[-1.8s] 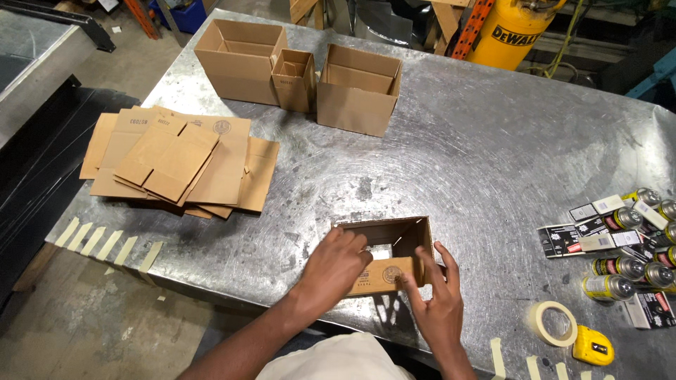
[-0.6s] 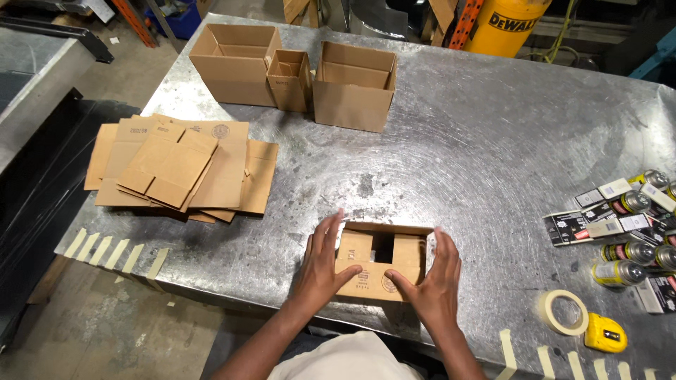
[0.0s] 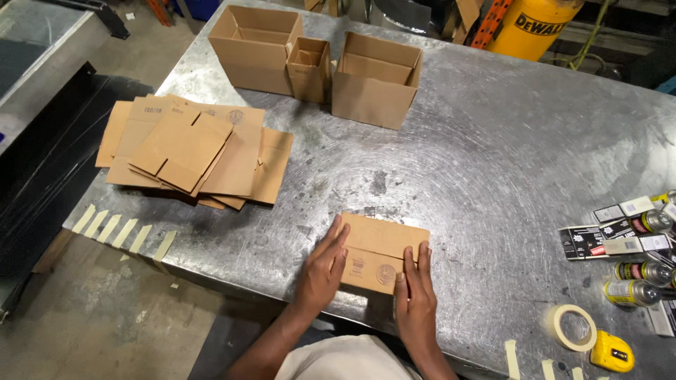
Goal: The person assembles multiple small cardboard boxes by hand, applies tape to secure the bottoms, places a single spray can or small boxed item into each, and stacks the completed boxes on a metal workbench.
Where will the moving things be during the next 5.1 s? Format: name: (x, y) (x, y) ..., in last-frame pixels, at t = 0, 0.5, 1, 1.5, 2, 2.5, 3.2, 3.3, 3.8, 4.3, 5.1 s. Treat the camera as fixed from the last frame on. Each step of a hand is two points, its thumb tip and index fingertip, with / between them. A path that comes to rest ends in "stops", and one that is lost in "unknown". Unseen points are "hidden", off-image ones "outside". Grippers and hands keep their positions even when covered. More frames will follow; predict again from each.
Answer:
medium rectangular cardboard box: (380, 254) (347, 237) (343, 239) (335, 240) (346, 242) stops
strip of masking tape: (164, 248) (164, 248) (177, 253) (163, 263) (294, 260) (337, 242) stops
left hand: (344, 251)/(346, 224) (259, 247)/(268, 229) (166, 278)/(168, 270) (154, 266)/(159, 264) (254, 257)/(267, 260) (338, 236)/(336, 241) (337, 238)/(332, 241) (336, 238)/(330, 242) (335, 239)/(327, 241) (337, 239)/(327, 240) (323, 235)/(312, 218)
right hand: (399, 277)/(408, 249) (342, 275)/(361, 236) (345, 257)/(362, 237) (342, 252)/(349, 250) (356, 256)/(352, 237) (391, 221)/(355, 236) (353, 250)/(358, 256) (358, 253)/(364, 263) (379, 255)/(381, 266) (378, 256)/(379, 268) (370, 254)/(381, 270)

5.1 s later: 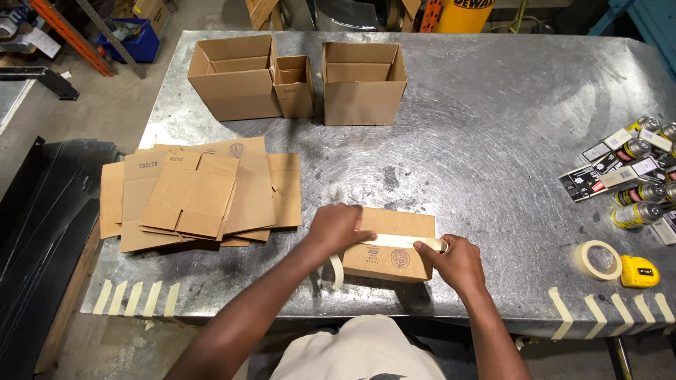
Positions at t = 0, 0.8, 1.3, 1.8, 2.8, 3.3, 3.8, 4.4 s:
strip of masking tape: (389, 241) (390, 238) (392, 237) (393, 238) (397, 235) (399, 236) (393, 237) (405, 242)
left hand: (371, 241)/(353, 227) (353, 233)/(346, 236) (350, 229)/(348, 237) (346, 228)/(351, 239) (325, 237)/(331, 233) (355, 251)/(354, 236) (373, 234)/(354, 221) (387, 228)/(363, 229)
right hand: (420, 245)/(434, 258) (427, 247)/(433, 255) (437, 243)/(432, 254) (429, 247)/(425, 255) (419, 246)/(419, 239) (414, 243)/(413, 246) (421, 234)/(411, 250) (432, 235)/(438, 249)

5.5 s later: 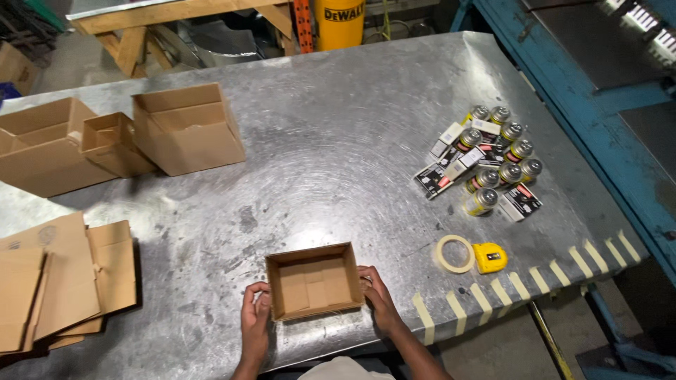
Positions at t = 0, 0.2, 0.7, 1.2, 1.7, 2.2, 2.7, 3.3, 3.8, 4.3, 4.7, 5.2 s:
medium rectangular cardboard box: (314, 281) (314, 275) (318, 282) (318, 282) (313, 285) (313, 287) (313, 287) (316, 237) (291, 112) (275, 105) (263, 109) (263, 109)
black and white grit cloth carton: (432, 180) (432, 180) (435, 181) (398, 204) (335, 272) (316, 280) (309, 293) (305, 248) (297, 117) hidden hidden hidden
small square cardboard box: (15, 298) (15, 298) (15, 298) (15, 298) (15, 298) (15, 298) (15, 298) (15, 298) (15, 298) (15, 298) (15, 298) (36, 286)
left hand: (266, 298)/(270, 291) (258, 296)/(260, 284) (278, 311)/(283, 285) (278, 311)/(283, 283) (282, 312)/(286, 284) (285, 319)/(283, 286) (284, 321)/(281, 288) (270, 288)/(254, 254) (229, 364)/(239, 354) (209, 378)/(217, 364) (55, 354)/(56, 351) outside
right hand: (366, 284)/(359, 278) (375, 260)/(373, 249) (421, 194)/(446, 176) (393, 214)/(413, 196) (365, 294)/(354, 242) (324, 274)/(336, 260) (332, 275)/(331, 256) (362, 242)/(358, 233) (327, 114)/(322, 107) (306, 96)/(304, 96) (247, 198)/(250, 188) (66, 316)/(80, 289)

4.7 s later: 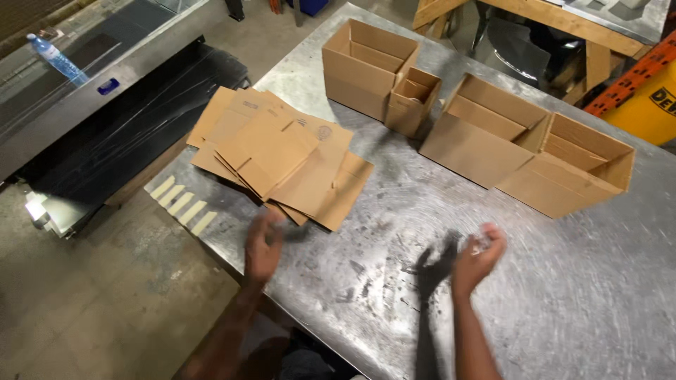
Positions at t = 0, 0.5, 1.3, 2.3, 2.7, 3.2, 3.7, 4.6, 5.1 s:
small square cardboard box: (266, 149) (280, 153) (309, 242) (397, 327) (394, 326) (389, 321) (380, 319) (380, 317) (388, 315)
strip of masking tape: (204, 223) (204, 223) (204, 223) (204, 223) (204, 223) (204, 223) (204, 223) (209, 226) (197, 239)
left hand: (281, 227)/(282, 224) (239, 153)/(237, 151) (278, 217)/(292, 202) (377, 344)/(391, 313) (384, 327)/(394, 294) (377, 316)/(387, 312) (345, 329)/(360, 309) (195, 241)/(201, 240) (187, 243)/(188, 246)
right hand: (476, 233)/(491, 231) (295, 200)/(310, 186) (311, 271)/(327, 263) (404, 333)/(437, 335) (410, 351)/(411, 324) (408, 342)/(405, 317) (378, 349)/(398, 315) (382, 346)/(401, 311) (401, 337)/(409, 313)

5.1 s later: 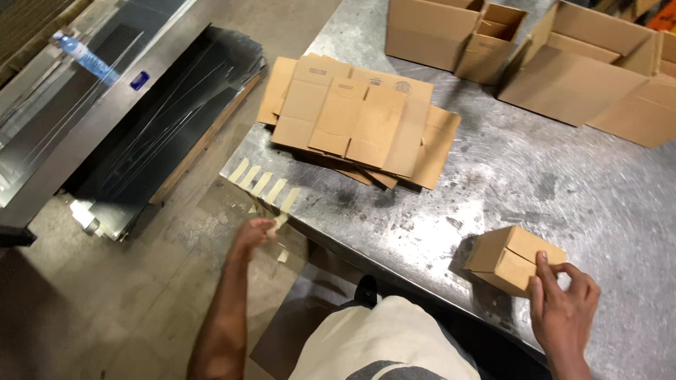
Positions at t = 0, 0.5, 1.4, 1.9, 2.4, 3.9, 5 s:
small square cardboard box: (513, 261) (515, 263) (545, 266) (549, 258) (551, 259) (528, 258) (531, 257)
strip of masking tape: (282, 217) (313, 172) (531, 300) (538, 274) (543, 276) (532, 257) (538, 254)
left hand: (275, 222)/(274, 225) (316, 166)/(317, 168) (521, 316)/(524, 305) (530, 279)/(542, 216) (529, 280)/(544, 224) (524, 254)/(512, 245) (527, 250)/(515, 240)
right hand: (537, 279)/(542, 255) (531, 285)/(547, 254) (539, 316)/(533, 318) (541, 284)/(545, 285) (537, 283)/(540, 281) (545, 268)/(541, 265) (551, 265)/(550, 265)

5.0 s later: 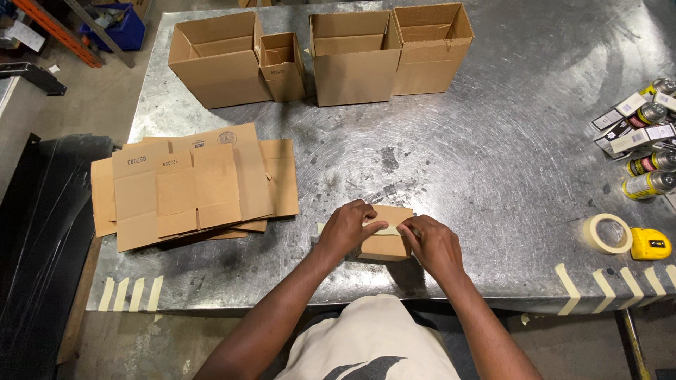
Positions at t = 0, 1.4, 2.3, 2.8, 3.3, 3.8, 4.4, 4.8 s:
left hand: (383, 226)/(373, 221) (381, 232)/(374, 218) (377, 231)/(369, 216) (380, 235)/(379, 232) (370, 241)/(360, 222) (375, 229)/(364, 221) (389, 226)/(363, 216) (355, 218)/(364, 224)
right hand: (402, 230)/(403, 228) (398, 234)/(409, 229) (417, 233)/(424, 223) (398, 241)/(416, 219) (395, 237)/(408, 220) (395, 225)/(401, 228) (378, 233)/(393, 224) (408, 224)/(396, 230)

